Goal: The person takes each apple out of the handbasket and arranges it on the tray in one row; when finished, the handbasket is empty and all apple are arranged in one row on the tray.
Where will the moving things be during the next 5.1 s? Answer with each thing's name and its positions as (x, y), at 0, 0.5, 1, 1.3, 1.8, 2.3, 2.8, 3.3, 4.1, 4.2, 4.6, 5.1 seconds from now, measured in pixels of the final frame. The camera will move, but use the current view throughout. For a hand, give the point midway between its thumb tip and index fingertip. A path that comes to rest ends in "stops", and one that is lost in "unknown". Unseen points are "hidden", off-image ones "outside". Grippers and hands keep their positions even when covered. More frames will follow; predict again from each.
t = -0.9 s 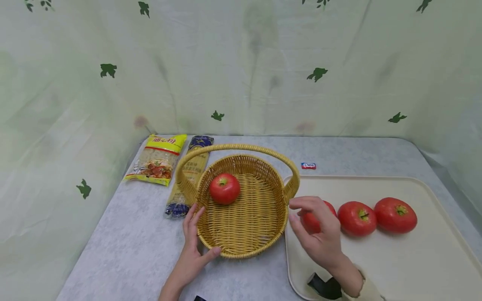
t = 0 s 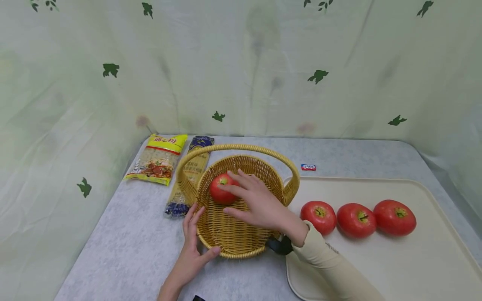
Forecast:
red apple: (224, 189) (224, 189) (224, 188) (224, 190) (230, 199) (236, 205) (234, 203) (241, 200) (255, 205) (260, 206) (286, 203) (323, 198)
right hand: (216, 199) (209, 189) (208, 193) (209, 196) (216, 202) (220, 207) (217, 207) (224, 202) (239, 214) (243, 214) (269, 212) (310, 201)

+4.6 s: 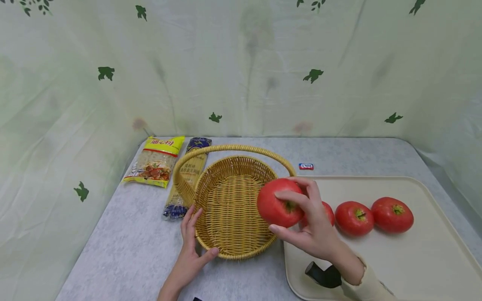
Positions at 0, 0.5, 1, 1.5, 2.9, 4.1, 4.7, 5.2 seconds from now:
red apple: (282, 202) (320, 196) (360, 190) (404, 191) (434, 208) (429, 210) (425, 207) (425, 207)
right hand: (265, 211) (306, 200) (350, 192) (395, 186) (431, 200) (425, 199) (420, 195) (420, 196)

